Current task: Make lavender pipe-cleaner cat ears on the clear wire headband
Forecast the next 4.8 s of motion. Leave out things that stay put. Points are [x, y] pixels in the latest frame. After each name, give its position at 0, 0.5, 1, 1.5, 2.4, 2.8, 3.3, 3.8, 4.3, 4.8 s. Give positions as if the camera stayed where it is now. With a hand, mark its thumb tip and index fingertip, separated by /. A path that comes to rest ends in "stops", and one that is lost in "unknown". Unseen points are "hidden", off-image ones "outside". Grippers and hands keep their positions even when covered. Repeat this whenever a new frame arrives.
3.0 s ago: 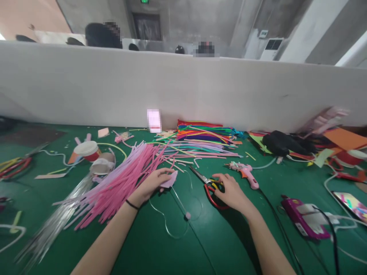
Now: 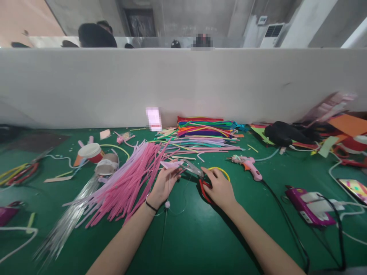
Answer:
scissors with red and yellow handles: [202, 177] [202, 177] [201, 178] [200, 178] [200, 176] [202, 172] [202, 173] [205, 170] stops
left hand: [178, 168]/[177, 159] [178, 168]/[177, 162] [179, 170]/[177, 164] [179, 170]/[177, 165] [178, 169]/[176, 164] [178, 169]/[176, 163] [177, 169]/[176, 164] [180, 169]/[182, 169] stops
right hand: [204, 182]/[202, 169] [203, 182]/[201, 169] [203, 183]/[200, 170] [203, 184]/[199, 171] [206, 179]/[199, 169] [206, 173]/[209, 171] [205, 173]/[210, 173] [213, 169]/[216, 171] stops

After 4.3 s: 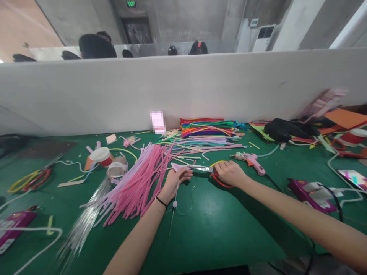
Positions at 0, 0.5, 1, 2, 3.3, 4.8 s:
left hand: [188, 167]/[190, 169] [187, 167]/[189, 169] [188, 168]/[190, 169] [189, 169]/[190, 170] [191, 169]/[190, 171] [194, 172]/[193, 177]
right hand: [218, 168]/[220, 169] [219, 167]/[220, 169] [217, 169]/[219, 168] [208, 173]/[214, 169] [214, 173]/[221, 175] [197, 172]/[198, 177]

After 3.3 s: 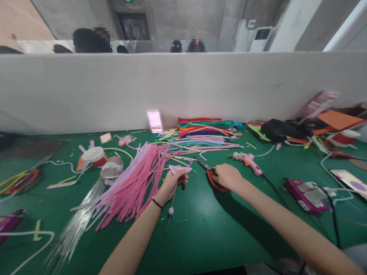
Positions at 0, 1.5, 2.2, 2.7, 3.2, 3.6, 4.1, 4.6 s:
clear wire headband with lavender pipe-cleaner ear: [178, 171] [181, 173] [184, 175] stops
left hand: [188, 170]/[187, 172] [192, 173]/[190, 178] [193, 178]/[192, 182] stops
right hand: [212, 174]/[218, 175] [194, 173]/[195, 178] [195, 174]/[197, 178] [196, 173]/[197, 178] [197, 174]/[198, 177] stops

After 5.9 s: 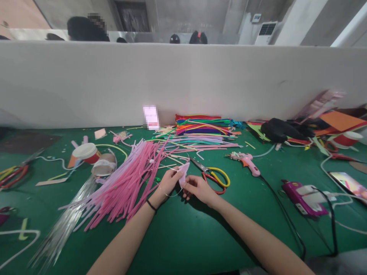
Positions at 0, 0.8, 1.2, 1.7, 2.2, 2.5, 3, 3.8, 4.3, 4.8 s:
clear wire headband with lavender pipe-cleaner ear: [183, 173] [177, 169] [177, 169] [175, 171] [175, 170] stops
scissors with red and yellow handles: [209, 173] [206, 176] [209, 172] [198, 180] [200, 175] [198, 175] [197, 176] [195, 177] [195, 176] [195, 174]
left hand: [185, 171]/[186, 172] [182, 169]/[179, 160] [182, 170]/[179, 160] [183, 176]/[182, 161] [185, 175]/[182, 161] [184, 172]/[181, 162] [182, 170]/[181, 166] [182, 169]/[182, 168] [181, 170]/[181, 170] [179, 168]/[179, 167]
right hand: [181, 184]/[184, 188] [206, 182]/[207, 171] [200, 187]/[203, 165] [199, 185]/[196, 174] [202, 179]/[201, 169] [198, 179]/[199, 168] [200, 178]/[198, 170] [197, 179]/[202, 178] [199, 177]/[203, 176] [195, 176]/[202, 174]

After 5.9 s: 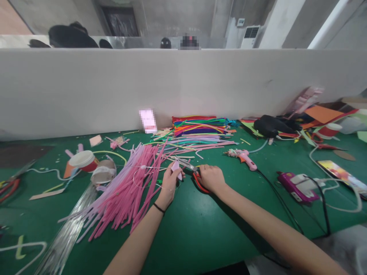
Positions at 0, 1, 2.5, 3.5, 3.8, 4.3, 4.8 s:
clear wire headband with lavender pipe-cleaner ear: [176, 168] [180, 170] [189, 177] stops
scissors with red and yellow handles: [196, 172] [206, 168] [210, 165] stops
left hand: [182, 169]/[178, 161] [184, 170]/[185, 167] [195, 177]/[194, 181] stops
right hand: [198, 172]/[202, 172] [208, 166]/[209, 165] [194, 168]/[193, 171] [196, 170]/[194, 172] stops

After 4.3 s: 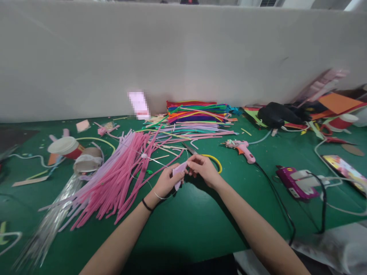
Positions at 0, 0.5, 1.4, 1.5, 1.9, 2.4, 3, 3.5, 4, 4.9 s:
clear wire headband with lavender pipe-cleaner ear: [179, 171] [180, 171] [181, 173] [181, 173] [182, 173] [185, 177] [185, 177] [184, 174] [189, 164] [178, 162]
left hand: [186, 173]/[187, 174] [187, 173]/[187, 175] [178, 165]/[184, 174] [180, 166]/[183, 175] [184, 169]/[183, 180] [189, 175]/[190, 181] [188, 170]/[187, 181] [186, 169]/[186, 178] [178, 162]/[185, 168] [180, 165]/[182, 165]

